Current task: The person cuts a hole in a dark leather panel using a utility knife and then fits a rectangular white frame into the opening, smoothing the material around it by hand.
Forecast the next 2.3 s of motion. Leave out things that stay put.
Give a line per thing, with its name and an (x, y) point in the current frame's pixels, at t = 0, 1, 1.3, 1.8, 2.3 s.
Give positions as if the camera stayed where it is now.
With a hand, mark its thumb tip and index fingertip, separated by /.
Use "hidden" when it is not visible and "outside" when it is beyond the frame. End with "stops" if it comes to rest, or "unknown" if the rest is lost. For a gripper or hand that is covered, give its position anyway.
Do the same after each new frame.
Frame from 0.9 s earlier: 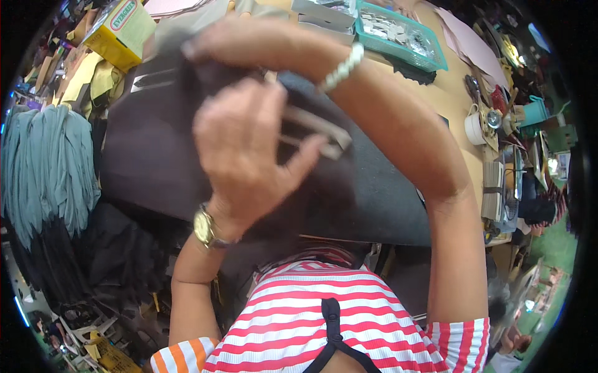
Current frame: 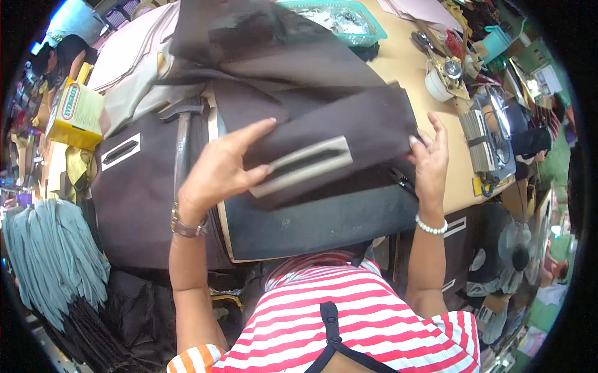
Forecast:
dark brown leather panel with white-edged slot: (299, 103) (302, 131) (301, 133) (289, 134) (281, 140)
left hand: (261, 166)/(267, 118) (317, 183)/(312, 180) (299, 196)/(302, 186) (298, 199)/(294, 189) (275, 202)/(270, 186)
right hand: (411, 133)/(425, 112) (341, 185)/(339, 168) (346, 189)/(341, 178) (312, 182)/(309, 144) (313, 183)/(308, 139)

